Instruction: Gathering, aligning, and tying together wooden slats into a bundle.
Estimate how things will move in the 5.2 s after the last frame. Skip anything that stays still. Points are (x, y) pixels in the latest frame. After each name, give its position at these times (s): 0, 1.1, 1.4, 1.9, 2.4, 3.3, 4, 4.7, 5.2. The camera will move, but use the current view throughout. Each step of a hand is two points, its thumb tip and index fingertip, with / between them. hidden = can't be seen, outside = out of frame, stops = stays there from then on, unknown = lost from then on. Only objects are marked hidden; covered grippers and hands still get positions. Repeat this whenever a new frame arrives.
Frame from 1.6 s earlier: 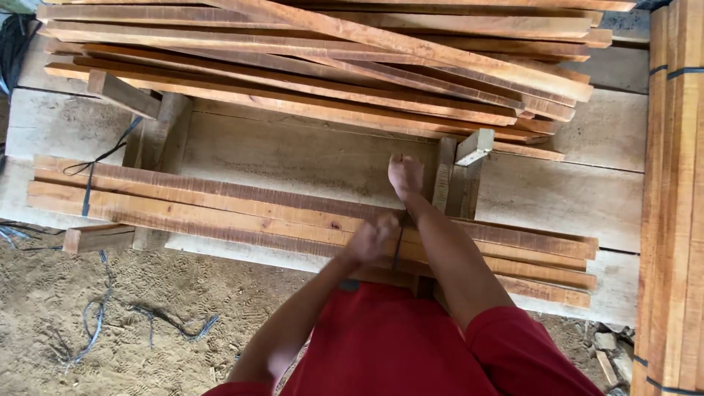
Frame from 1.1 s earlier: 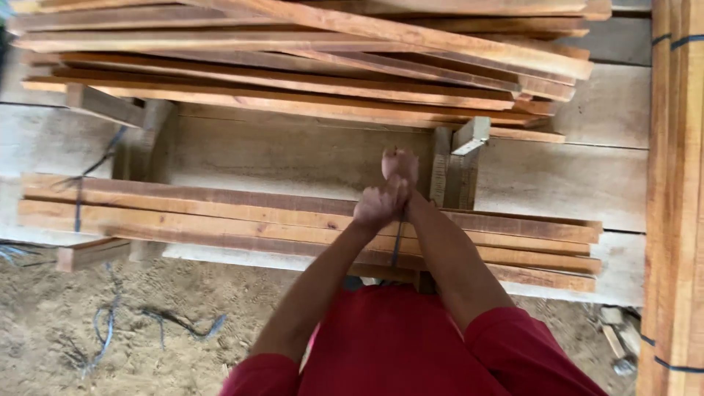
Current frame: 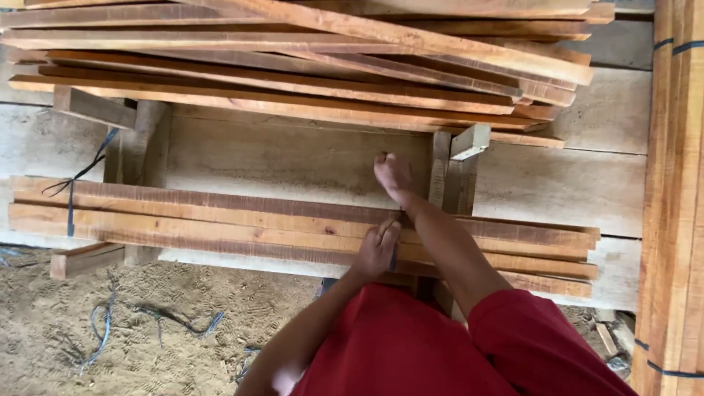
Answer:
left hand: (392, 220)/(392, 248) (389, 211)/(386, 237) (390, 213)/(396, 208) (388, 172)/(383, 189) (377, 198)/(381, 196) (408, 202)/(398, 219) (413, 214)/(406, 212) (412, 213)/(408, 210) (388, 214)/(381, 204)
right hand: (382, 160)/(386, 169) (377, 161)/(382, 167) (411, 142)/(413, 153) (418, 216)/(412, 215) (409, 230)/(399, 211) (425, 210)/(421, 198) (404, 162)/(413, 172) (411, 213)/(408, 207) (411, 209)/(406, 210)

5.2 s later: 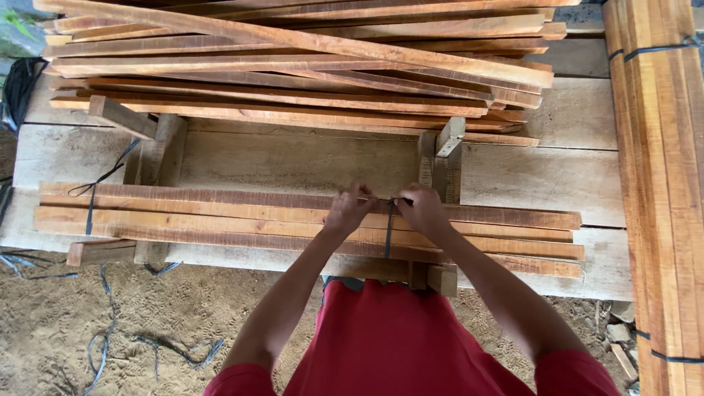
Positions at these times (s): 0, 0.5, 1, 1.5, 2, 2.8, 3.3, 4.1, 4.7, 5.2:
bundle of wooden slats: (308, 221) (308, 221) (308, 221) (308, 221) (308, 221) (308, 221) (270, 229) (276, 228) (303, 206) (290, 201)
black tie string: (389, 216) (384, 219) (389, 216) (391, 215) (390, 214) (361, 197) stops
left hand: (377, 204)/(371, 195) (387, 199)/(386, 196) (389, 200)/(388, 196) (389, 201)/(385, 200) (386, 214)/(382, 218) (248, 216)/(246, 196) (193, 212)/(188, 191) (206, 236)/(211, 206) (217, 209)/(237, 183) (225, 204)/(227, 174)
right hand: (398, 197)/(393, 198) (399, 202)/(399, 204) (397, 199)/(394, 198) (397, 201)/(394, 197) (392, 184)/(394, 184) (365, 190)/(373, 181) (346, 216)/(362, 205) (325, 255)/(330, 217) (367, 225)/(358, 189) (351, 211)/(351, 176)

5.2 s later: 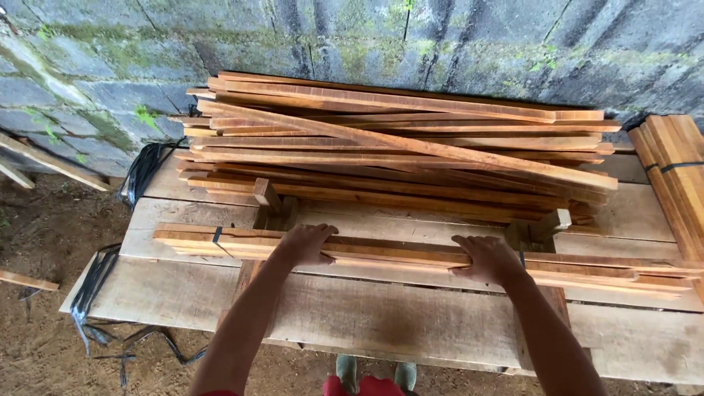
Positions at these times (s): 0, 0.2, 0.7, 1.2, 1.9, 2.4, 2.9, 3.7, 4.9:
bundle of wooden slats: (412, 257) (413, 254) (416, 254) (417, 253) (416, 229) (404, 231) (408, 239) (403, 262) (406, 235)
left hand: (329, 262)/(333, 234) (330, 262)/(330, 234) (331, 262)/(336, 232) (323, 256)/(329, 235) (326, 238)/(330, 212) (324, 237)/(334, 203) (321, 244)/(320, 224) (331, 262)/(317, 238) (338, 224)/(330, 208)
right hand: (456, 273)/(456, 239) (457, 271)/(457, 242) (452, 269)/(457, 240) (458, 269)/(459, 250) (454, 247)/(458, 225) (446, 247)/(446, 209) (450, 256)/(456, 237) (444, 276)/(458, 255) (432, 240)/(448, 215)

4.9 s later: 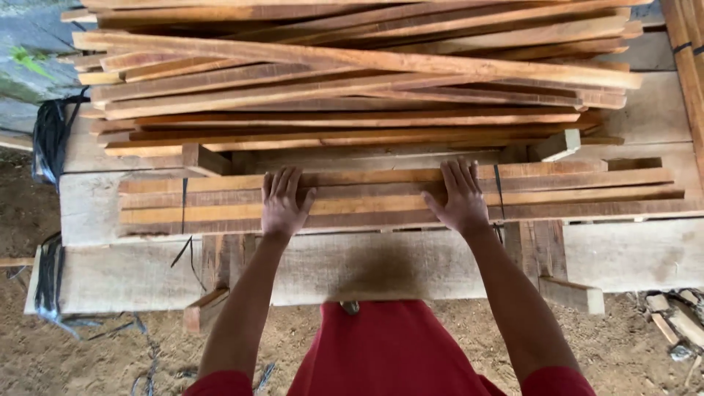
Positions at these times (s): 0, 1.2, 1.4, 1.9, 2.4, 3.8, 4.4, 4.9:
bundle of wooden slats: (394, 198) (400, 230) (399, 211) (401, 210) (395, 190) (389, 234) (391, 206) (386, 199)
left hand: (316, 190)/(303, 171) (301, 237)/(324, 213) (307, 223)/(317, 194) (319, 225)/(312, 200) (315, 205)/(308, 181) (319, 240)/(311, 209) (320, 207)/(306, 181) (317, 192)/(306, 168)
right hand: (424, 195)/(442, 166) (457, 252)/(437, 219) (452, 235)/(447, 204) (443, 225)/(456, 200) (436, 207)/(450, 179) (425, 239)/(441, 212) (415, 207)/(431, 175) (416, 195)/(430, 164)

